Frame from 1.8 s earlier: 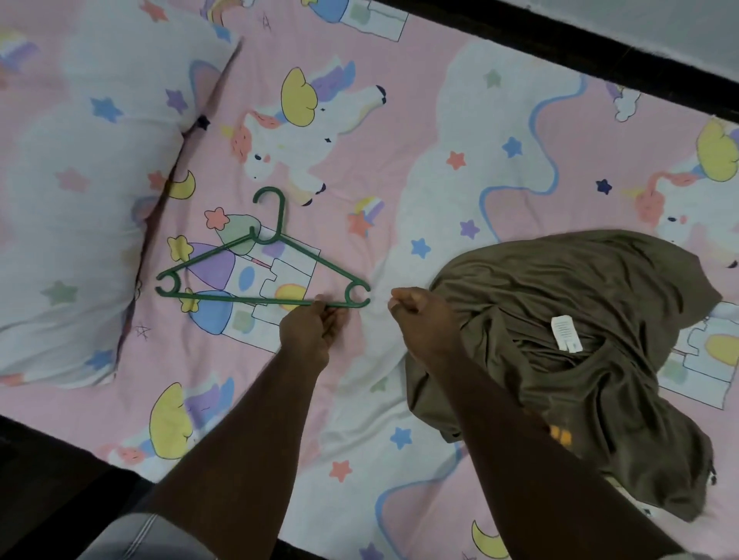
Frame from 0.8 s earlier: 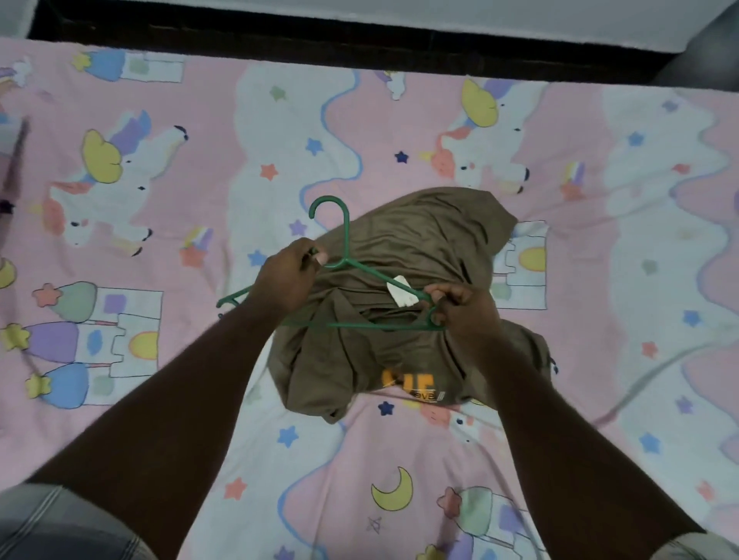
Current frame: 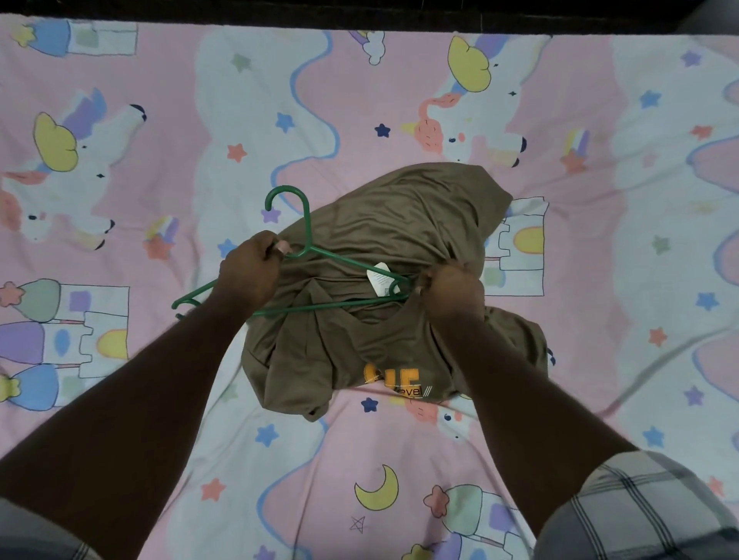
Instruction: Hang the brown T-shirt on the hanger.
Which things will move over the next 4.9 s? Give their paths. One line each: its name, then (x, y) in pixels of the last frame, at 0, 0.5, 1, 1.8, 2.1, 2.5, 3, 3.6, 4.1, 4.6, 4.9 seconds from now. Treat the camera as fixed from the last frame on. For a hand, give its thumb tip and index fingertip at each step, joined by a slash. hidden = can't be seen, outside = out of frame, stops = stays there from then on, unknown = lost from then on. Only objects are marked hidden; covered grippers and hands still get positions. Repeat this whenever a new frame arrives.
green plastic hanger: (300, 267) (360, 275) (389, 278) (409, 266) (411, 267) (418, 262) (437, 241) (448, 244) (416, 263) (420, 265) (418, 270)
left hand: (279, 243)/(277, 254) (341, 248)/(342, 256) (372, 258)/(373, 266) (316, 291)/(317, 298) (304, 285)/(310, 294) (288, 288)/(294, 294) (337, 289)/(344, 287) (300, 286)/(309, 284) (310, 271)/(312, 265) (325, 286)/(331, 274) (329, 291)/(329, 275)
right hand: (425, 283)/(425, 284) (420, 270)/(415, 260) (423, 281)/(419, 267) (410, 283)/(403, 282) (364, 287)/(361, 287) (363, 261)/(350, 257) (395, 243)/(377, 233) (398, 248)/(384, 240) (456, 245)/(451, 243) (471, 288)/(476, 276) (484, 293)/(485, 294)

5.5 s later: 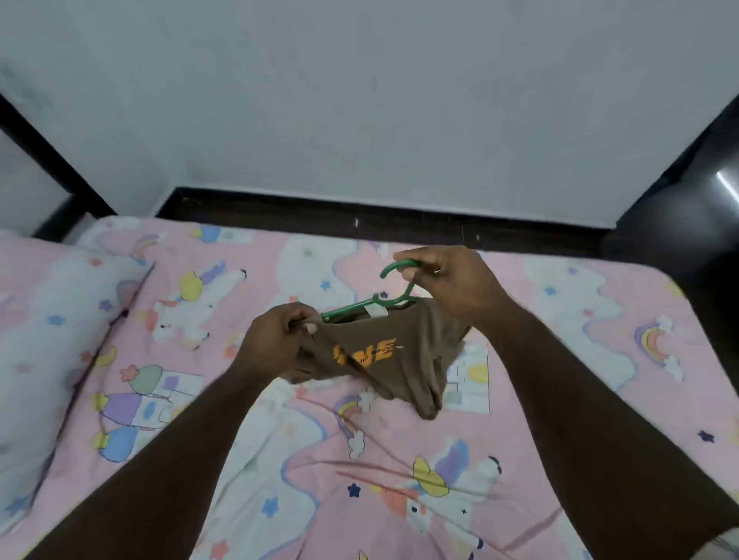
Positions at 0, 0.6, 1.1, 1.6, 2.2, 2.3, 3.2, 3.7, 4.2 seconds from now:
green plastic hanger: (395, 305) (250, 137) outside hidden hidden hidden hidden hidden hidden
brown T-shirt with orange print: (381, 356) (280, 352) (102, 530) outside outside outside hidden outside outside
left hand: (309, 331)/(319, 330) (138, 147)/(150, 113) unknown
right hand: (407, 273)/(399, 255) outside unknown

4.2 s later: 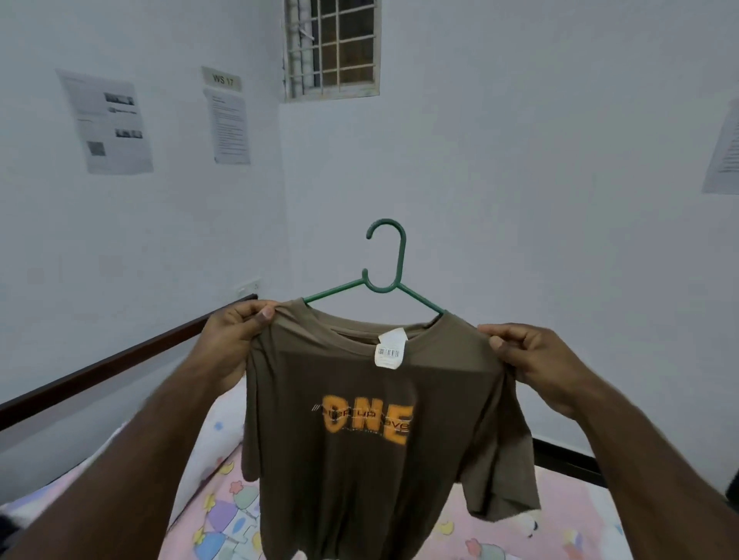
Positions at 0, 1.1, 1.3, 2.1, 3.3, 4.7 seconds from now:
green plastic hanger: (382, 291) outside outside hidden hidden hidden
brown T-shirt with orange print: (367, 445) outside outside hidden hidden hidden
left hand: (272, 309)/(285, 309) outside outside unknown
right hand: (491, 340)/(476, 332) (225, 374)/(223, 336) (56, 427)/(88, 370) unknown

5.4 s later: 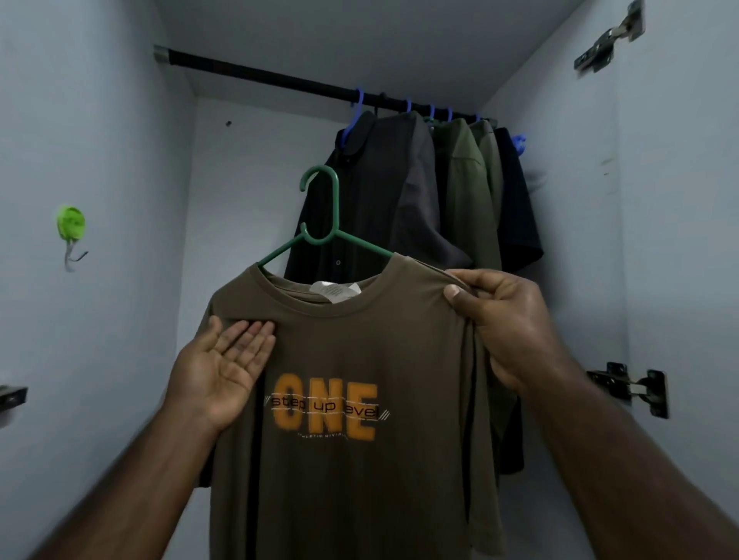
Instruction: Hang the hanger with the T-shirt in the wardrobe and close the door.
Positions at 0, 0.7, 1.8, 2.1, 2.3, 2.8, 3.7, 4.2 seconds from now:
green plastic hanger: (321, 242) (302, 184) (308, 140) (319, 122) (325, 113) (330, 121) stops
brown T-shirt with orange print: (341, 433) (318, 347) (330, 281) (348, 255) (350, 244) (354, 245) (331, 267) (324, 280)
left hand: (224, 317)/(255, 321) (224, 238)/(250, 245) (259, 186)/(274, 193) (277, 163)/(288, 170) (285, 150)/(295, 156) (296, 159)/(305, 165) (325, 218)/(313, 202) (318, 263)/(299, 236)
right hand: (448, 291)/(444, 272) (396, 226)/(403, 200) (377, 153)/(376, 144) (381, 124)/(380, 118) (380, 106)/(389, 94) (385, 110)/(388, 108) (356, 185)/(364, 150) (352, 256)/(362, 207)

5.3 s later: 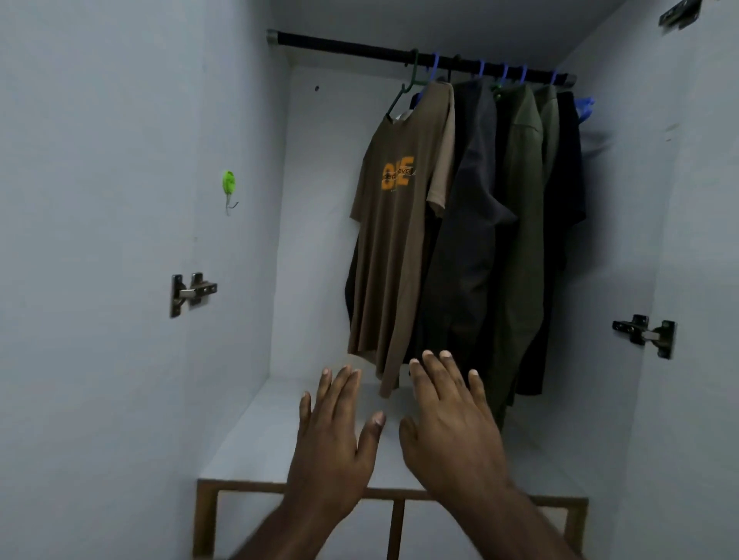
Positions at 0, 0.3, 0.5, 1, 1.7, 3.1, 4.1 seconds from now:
wooden wardrobe door with metal handle: (81, 335) (81, 335) (81, 335) (81, 335) outside outside (266, 492)
left hand: (378, 416)/(355, 363) (390, 543)/(357, 455) outside/(335, 494) unknown
right hand: (401, 404)/(415, 342) (418, 522)/(438, 438) outside/(423, 478) unknown

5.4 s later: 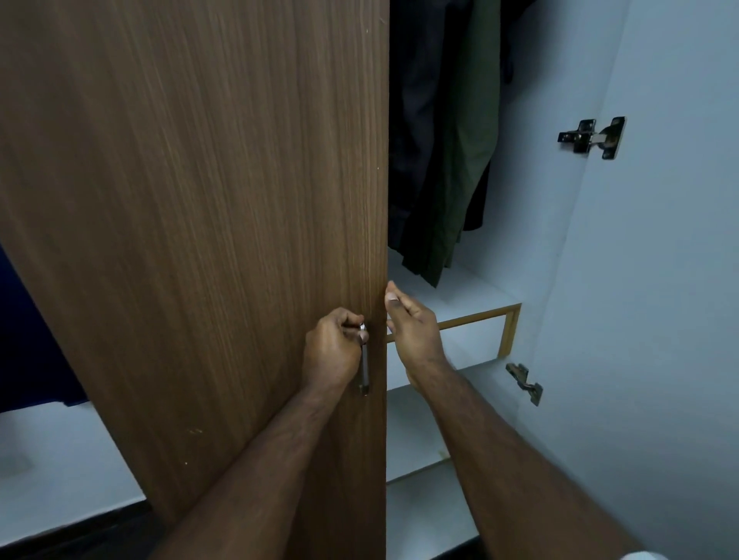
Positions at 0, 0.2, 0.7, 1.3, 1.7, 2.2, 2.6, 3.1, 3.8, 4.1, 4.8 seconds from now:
wooden wardrobe door with metal handle: (231, 260) (241, 274) hidden hidden hidden hidden hidden hidden (515, 307) (525, 302) (463, 282)
wooden wardrobe door with handle and lock: (658, 289) (658, 289) (658, 289) (658, 289) (676, 295) (651, 289) (571, 268) (507, 252) (474, 251) (472, 245) (474, 243)
left hand: (362, 331)/(365, 322) (357, 334)/(363, 323) (538, 443)/(508, 385) outside outside outside (710, 441)/(676, 420) (417, 383)/(394, 359) (366, 339)/(363, 339) (363, 344)/(372, 352) (365, 338)/(372, 341)
right hand: (389, 296)/(392, 283) (383, 304)/(393, 289) (528, 398)/(528, 367) outside outside outside outside/(734, 361) (529, 342)/(521, 331) (449, 310)/(443, 308) (440, 301)/(435, 310) (428, 295)/(424, 300)

